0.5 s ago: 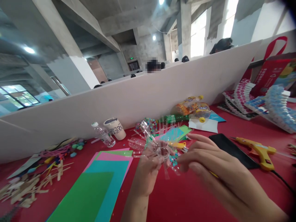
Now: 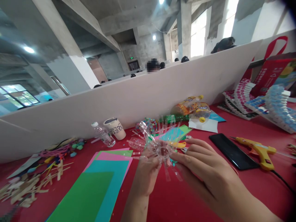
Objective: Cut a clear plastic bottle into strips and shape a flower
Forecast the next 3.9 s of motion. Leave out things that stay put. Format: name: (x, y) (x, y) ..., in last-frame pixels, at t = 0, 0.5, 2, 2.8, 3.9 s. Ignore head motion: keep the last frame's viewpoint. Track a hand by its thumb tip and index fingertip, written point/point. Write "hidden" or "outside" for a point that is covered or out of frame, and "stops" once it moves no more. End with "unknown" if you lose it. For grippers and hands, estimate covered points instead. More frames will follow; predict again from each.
clear plastic bottle flower: (163, 150) (163, 151) (154, 149) (155, 150) (156, 152)
left hand: (164, 156)/(165, 145) (165, 156)/(166, 147) (160, 153)/(156, 145) (158, 155)/(159, 143) (160, 158)/(158, 146)
right hand: (184, 163)/(175, 165) (185, 164)/(171, 160) (175, 173)/(163, 155) (182, 179)/(169, 163) (182, 176)/(168, 149)

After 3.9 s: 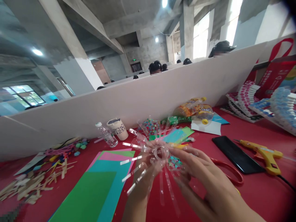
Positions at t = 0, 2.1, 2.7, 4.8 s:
right hand: (186, 176)/(173, 149) (185, 180)/(167, 157) (204, 175)/(190, 155) (181, 200)/(174, 188)

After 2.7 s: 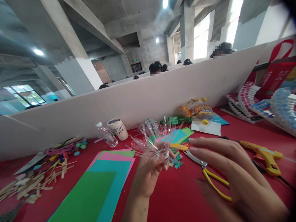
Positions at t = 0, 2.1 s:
right hand: (204, 175)/(191, 155) (181, 200)/(174, 187)

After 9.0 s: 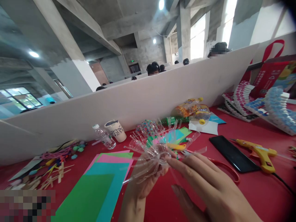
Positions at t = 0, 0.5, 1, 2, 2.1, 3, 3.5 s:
clear plastic bottle flower: (161, 158) (161, 158) (155, 156) (152, 159) (152, 159) (155, 156) (153, 155)
left hand: (162, 159)/(163, 144) (163, 162)/(161, 146) (154, 163)/(152, 146) (150, 159)/(156, 147) unknown
right hand: (183, 182)/(168, 162) (185, 182)/(171, 162) (182, 181)/(165, 162) (179, 185)/(163, 167) (179, 183)/(162, 165) (178, 179)/(162, 161) (174, 176)/(160, 159)

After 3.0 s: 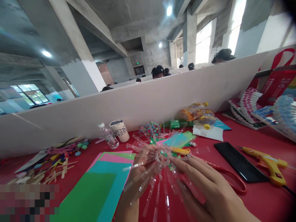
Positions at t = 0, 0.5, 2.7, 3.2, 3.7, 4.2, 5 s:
clear plastic bottle flower: (163, 157) (161, 156) (165, 168) (167, 152) (168, 148) (175, 155) (175, 155)
right hand: (188, 181)/(172, 162) (183, 177)/(169, 160) (193, 177)/(184, 180) (183, 160)/(179, 159) (179, 154)/(181, 157) (195, 153)/(192, 154) (197, 154)/(193, 154)

